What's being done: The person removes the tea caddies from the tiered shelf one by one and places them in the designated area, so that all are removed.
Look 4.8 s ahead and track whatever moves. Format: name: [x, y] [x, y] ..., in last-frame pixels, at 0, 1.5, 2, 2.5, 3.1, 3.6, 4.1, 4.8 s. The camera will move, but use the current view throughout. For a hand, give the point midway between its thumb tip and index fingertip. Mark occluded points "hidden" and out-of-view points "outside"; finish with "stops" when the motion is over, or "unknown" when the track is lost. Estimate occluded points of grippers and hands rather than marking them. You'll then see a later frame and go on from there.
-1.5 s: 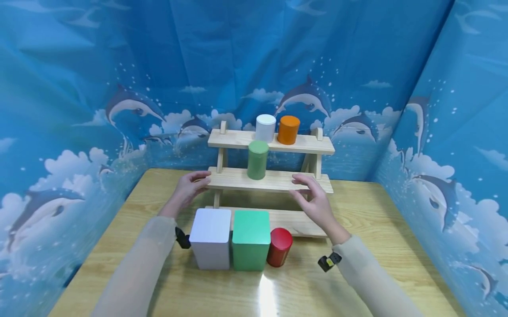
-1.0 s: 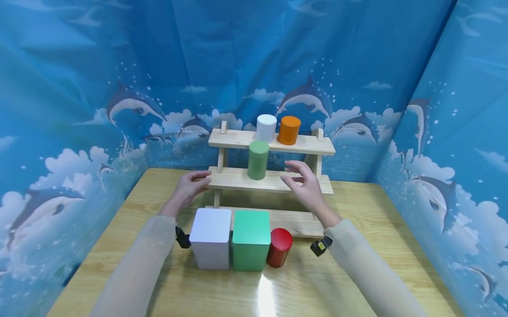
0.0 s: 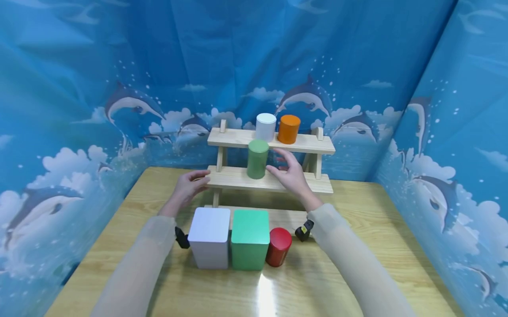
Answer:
pale green cylindrical tea caddy: [257, 159] [258, 159] [259, 160] [262, 162] [270, 165] [274, 167] [281, 173] [289, 181]
right hand: [269, 157] [258, 150] [258, 151] [263, 153] [272, 158] [275, 162] [284, 170] [294, 180]

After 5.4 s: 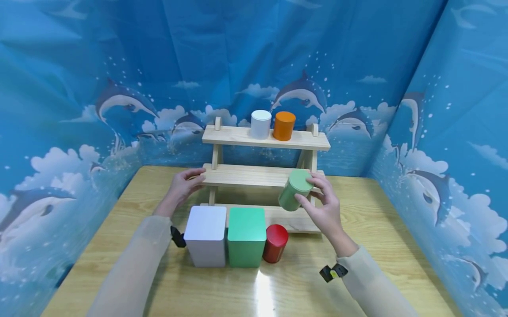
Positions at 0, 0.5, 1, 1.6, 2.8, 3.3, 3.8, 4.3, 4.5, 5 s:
pale green cylindrical tea caddy: [295, 190] [306, 202] [318, 216] [314, 236] [301, 246] stops
right hand: [302, 189] [313, 201] [326, 217] [323, 236] [305, 247] [309, 244] [316, 238] [318, 228] [317, 224] [312, 213]

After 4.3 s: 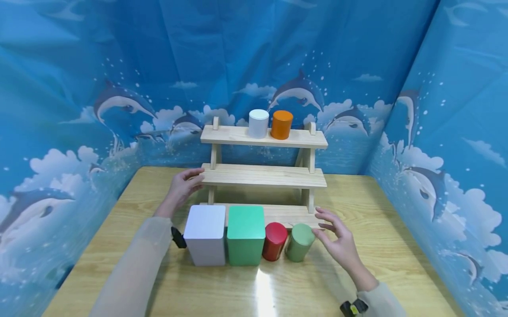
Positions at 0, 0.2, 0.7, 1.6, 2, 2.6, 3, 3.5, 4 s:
right hand: [316, 225] [315, 221] [310, 210] [305, 183] [301, 168] [297, 149] [292, 141] [290, 126] [287, 118]

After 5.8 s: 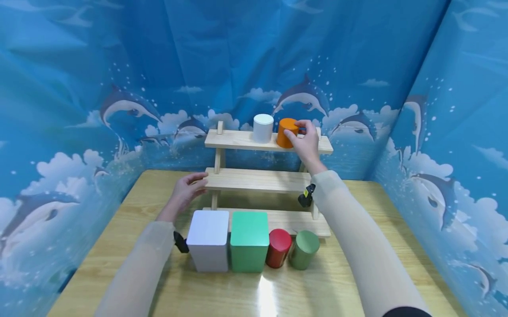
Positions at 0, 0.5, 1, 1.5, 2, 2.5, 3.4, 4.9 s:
orange cylindrical tea caddy: [287, 133] [288, 132] [292, 136] [296, 143] [299, 150] [303, 158] [321, 174] [339, 221]
right hand: [290, 126] [290, 126] [295, 129] [300, 138] [303, 146] [308, 154] [327, 176] [346, 224]

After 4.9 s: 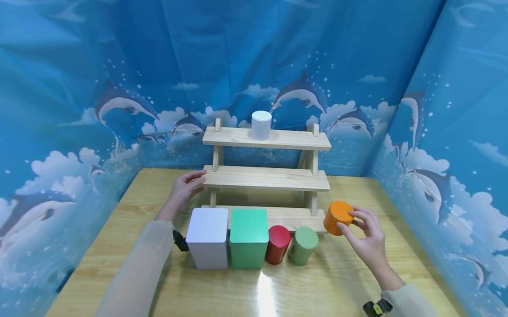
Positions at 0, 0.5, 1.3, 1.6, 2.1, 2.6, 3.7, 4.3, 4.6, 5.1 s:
orange cylindrical tea caddy: [338, 217] [334, 232] [327, 247] [325, 250] stops
right hand: [345, 221] [341, 235] [333, 249] [331, 253] [330, 255] [335, 250] [331, 228] [326, 215] [321, 209] [311, 199]

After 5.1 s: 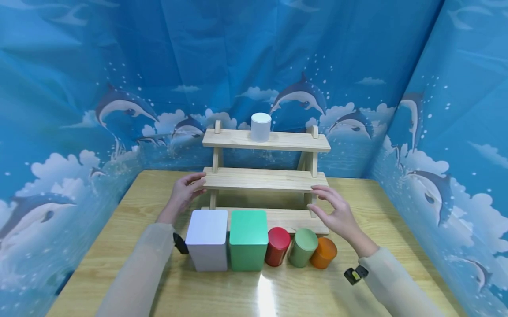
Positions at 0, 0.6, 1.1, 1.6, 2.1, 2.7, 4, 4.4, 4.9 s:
right hand: [311, 200] [300, 174] [293, 160] [282, 146] [273, 133] [265, 124] [260, 121] [262, 121] [269, 124]

